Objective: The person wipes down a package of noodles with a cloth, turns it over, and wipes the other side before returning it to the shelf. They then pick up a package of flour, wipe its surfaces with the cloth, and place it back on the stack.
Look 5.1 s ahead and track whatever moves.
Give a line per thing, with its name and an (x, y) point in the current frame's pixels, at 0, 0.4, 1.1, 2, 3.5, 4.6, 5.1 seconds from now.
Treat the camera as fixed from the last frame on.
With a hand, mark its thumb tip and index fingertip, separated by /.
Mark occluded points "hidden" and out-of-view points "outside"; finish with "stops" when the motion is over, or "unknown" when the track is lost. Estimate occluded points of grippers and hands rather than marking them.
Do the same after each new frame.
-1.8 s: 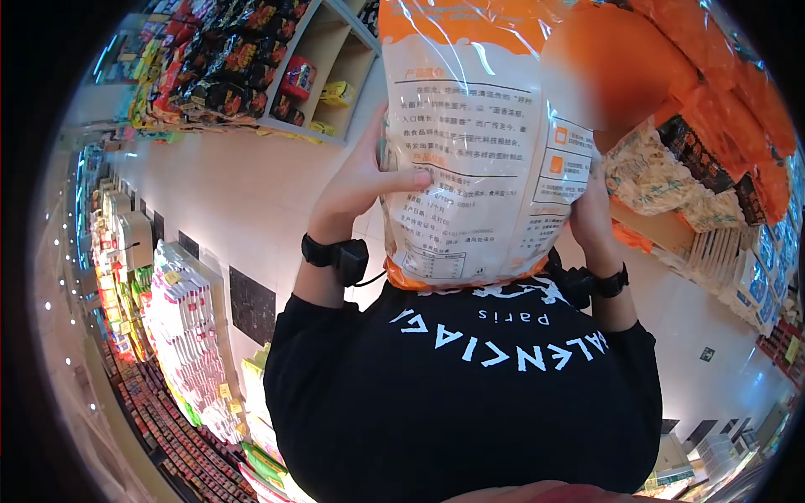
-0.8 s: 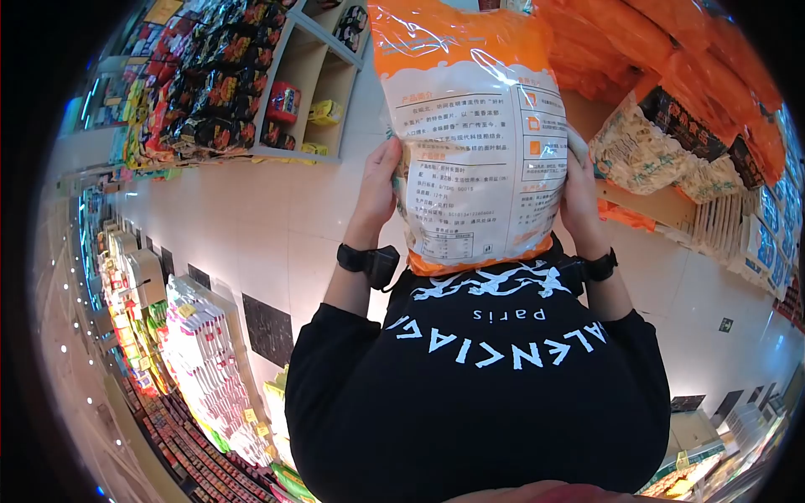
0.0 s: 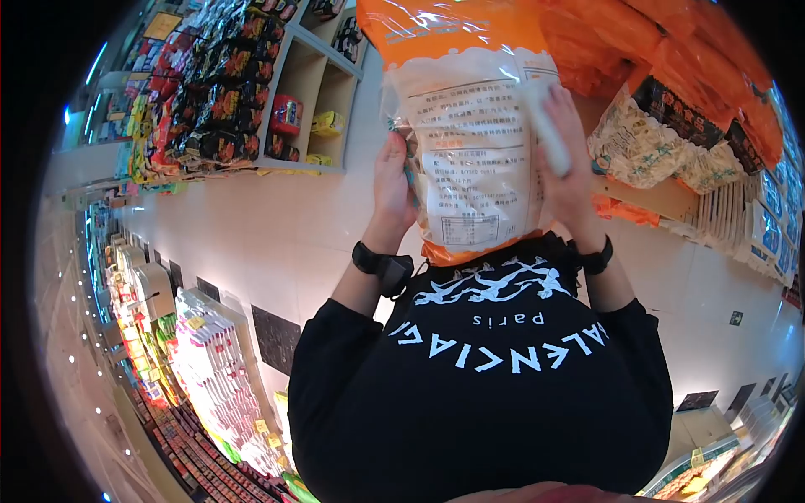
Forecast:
orange and clear noodle bag: (468, 132) (462, 115) (479, 129) (450, 101) (435, 81) (509, 115) (518, 133)
white cloth: (548, 128) (531, 128) (554, 53) (562, 57) (496, 156) (535, 113) (559, 120)
left hand: (390, 133)/(418, 122) (398, 138)/(417, 125) (424, 166)/(440, 155) (377, 135)/(399, 133) (379, 104)/(397, 97) (499, 138)/(499, 128) (484, 125)/(493, 127)
right hand: (541, 144)/(544, 105) (528, 135)/(525, 100) (545, 66)/(552, 33) (551, 63)/(556, 37) (491, 158)/(482, 150) (537, 85)/(549, 89) (558, 110)/(568, 114)

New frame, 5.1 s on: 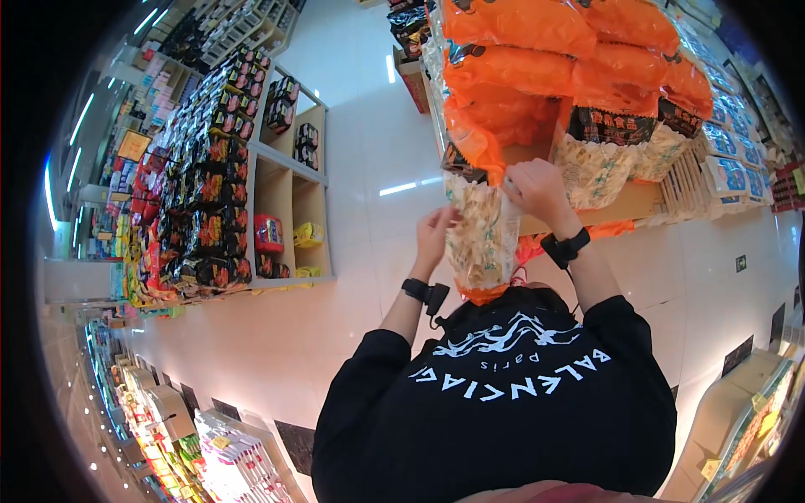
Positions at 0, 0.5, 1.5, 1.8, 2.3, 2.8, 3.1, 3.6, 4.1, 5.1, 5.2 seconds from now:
orange and clear noodle bag: (481, 207) (474, 216) (508, 138) (497, 137) (504, 138) stops
orange and clear noodle bag: (604, 148) (604, 148) (604, 148) (604, 148) (604, 148) (604, 148) (604, 148) (604, 148) (603, 145) (620, 187) (626, 193)
white cloth: (509, 189) (510, 211) (551, 170) (539, 160) (530, 183) (512, 219) (517, 244) (581, 226) (656, 151) (684, 200) (686, 204)
left hand: (450, 211)/(458, 210) (427, 164)/(439, 158) (474, 127)/(449, 105) (467, 128)/(438, 105) (488, 174)/(470, 154) (503, 212)/(501, 198) (505, 226)/(512, 221) (538, 191)/(548, 198) (595, 131)/(573, 113) (610, 193)/(595, 169) (622, 200)/(608, 171)
right hand: (506, 180)/(515, 180) (511, 219)/(510, 215) (547, 150)/(553, 124) (531, 137)/(542, 105) (546, 151)/(541, 147) (525, 211)/(526, 201) (524, 235)/(526, 228) (584, 218)/(588, 211) (664, 143)/(662, 136) (677, 197)/(682, 192) (679, 201)/(684, 194)

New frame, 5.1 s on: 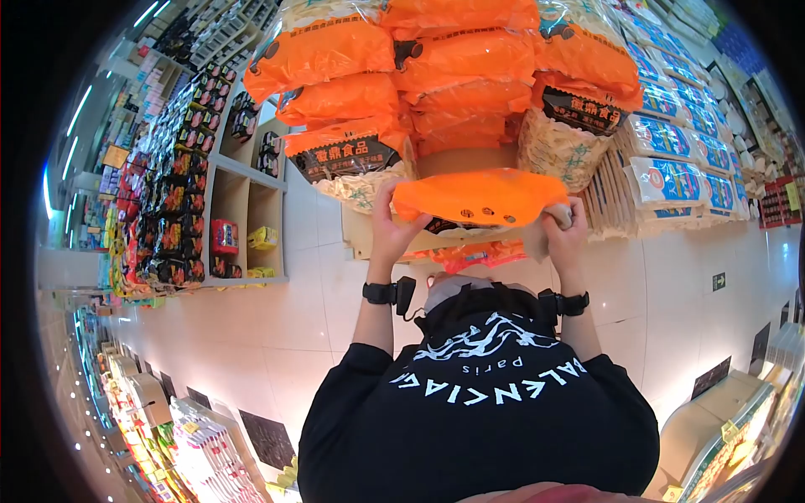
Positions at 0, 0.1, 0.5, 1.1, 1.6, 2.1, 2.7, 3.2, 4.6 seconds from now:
orange and clear noodle bag: (478, 204) (484, 210) (495, 218) (480, 192) (497, 181) (492, 185) (494, 205) (456, 160) (470, 165)
white cloth: (558, 216) (563, 222) (571, 229) (595, 222) (485, 220) (526, 179) (543, 170) (481, 219) (464, 258)
left hand: (428, 215)/(407, 190) (436, 222)/(415, 191) (451, 235)/(446, 210) (439, 175)/(438, 174) (447, 187)/(450, 182) (465, 206)/(464, 202) (471, 215)/(469, 207) (405, 189)/(401, 174) (428, 182)/(424, 177)
right hand: (546, 213)/(556, 205) (550, 217)/(560, 208) (560, 221)/(568, 213) (613, 225)/(620, 216) (470, 246)/(463, 222) (512, 187)/(524, 154) (535, 183)/(540, 156) (483, 230)/(470, 218) (470, 235)/(454, 237)

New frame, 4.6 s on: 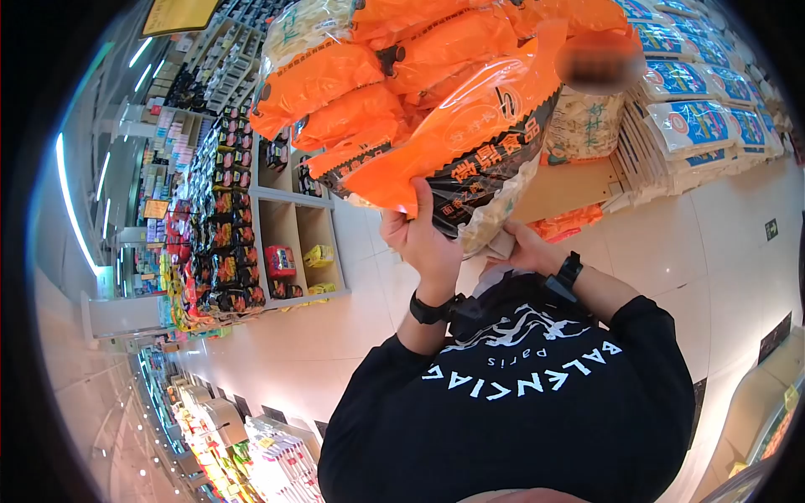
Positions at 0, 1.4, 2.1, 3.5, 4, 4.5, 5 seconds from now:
orange and clear noodle bag: (472, 151) hidden hidden (527, 198) (510, 219) (521, 217) (503, 212)
white cloth: (499, 244) (554, 231) (515, 187) hidden hidden (637, 182) (498, 290)
right hand: (501, 219)/(486, 224) (545, 264)/(547, 234) (511, 203)/(490, 167) (605, 199)/(590, 187) (582, 218)/(576, 201) (650, 177)/(648, 161) (523, 320)/(488, 320)

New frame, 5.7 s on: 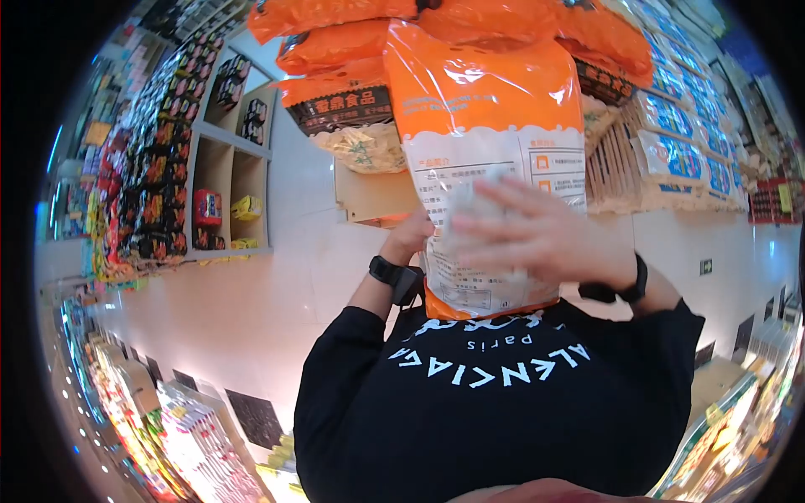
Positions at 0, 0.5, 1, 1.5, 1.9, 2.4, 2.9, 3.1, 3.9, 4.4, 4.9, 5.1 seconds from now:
orange and clear noodle bag: (491, 170) (500, 172) (502, 178) (503, 169) (493, 176) (494, 168) (500, 146) (506, 156) (495, 172) (512, 186) (500, 208) (495, 179)
white cloth: (478, 224) (544, 89) (497, 191) (564, 90) (527, 241) hidden hidden hidden hidden (589, 221) (568, 232) (542, 245)
left hand: (441, 230)/(465, 202) (453, 234)/(469, 202) (461, 231)/(478, 201) (461, 237)/(478, 204) (463, 223)/(481, 194) (467, 227)/(473, 193) (461, 212)/(459, 180) (463, 212)/(458, 164) (442, 205)/(441, 185) (382, 165)/(399, 175) (433, 147)/(435, 162) (477, 108)/(473, 128)
right hand: (518, 245)/(466, 254) (552, 114)/(523, 79) (529, 201)/(477, 198) (573, 110)/(552, 76) (545, 256)/(521, 238) (567, 193)/(552, 179) (573, 193)/(550, 185) (578, 191)/(554, 185) (594, 195)/(597, 180) (582, 203)/(587, 189) (561, 224)/(568, 212) (545, 242)/(543, 233)

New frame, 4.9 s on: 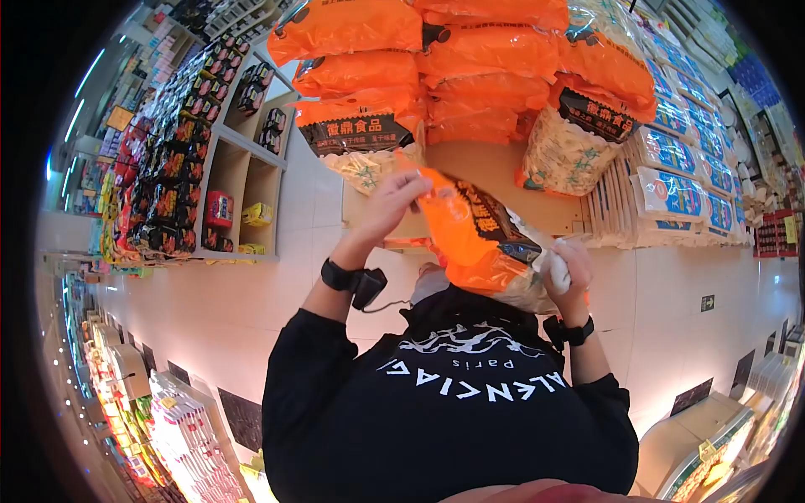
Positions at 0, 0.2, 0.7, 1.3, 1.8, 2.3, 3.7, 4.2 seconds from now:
orange and clear noodle bag: (491, 241) (487, 213) (489, 195) (494, 177) (489, 142) (483, 134) (486, 144) (486, 144)
white cloth: (553, 268) (529, 279) (497, 246) (478, 215) (469, 185) (481, 175) (535, 275) (623, 302)
left hand: (428, 181)/(430, 195) (468, 147)/(464, 166) (486, 172)/(470, 168) (488, 181)/(492, 179) (470, 115)/(474, 110) (440, 151)/(416, 118) (490, 272)/(496, 254) (610, 240)/(603, 218)
right hand: (548, 259)/(554, 248) (532, 276)/(530, 268) (495, 255)/(490, 239) (477, 218)/(477, 211) (467, 186)/(462, 168) (474, 179)/(477, 162) (533, 278)/(540, 273) (624, 301)/(624, 298)

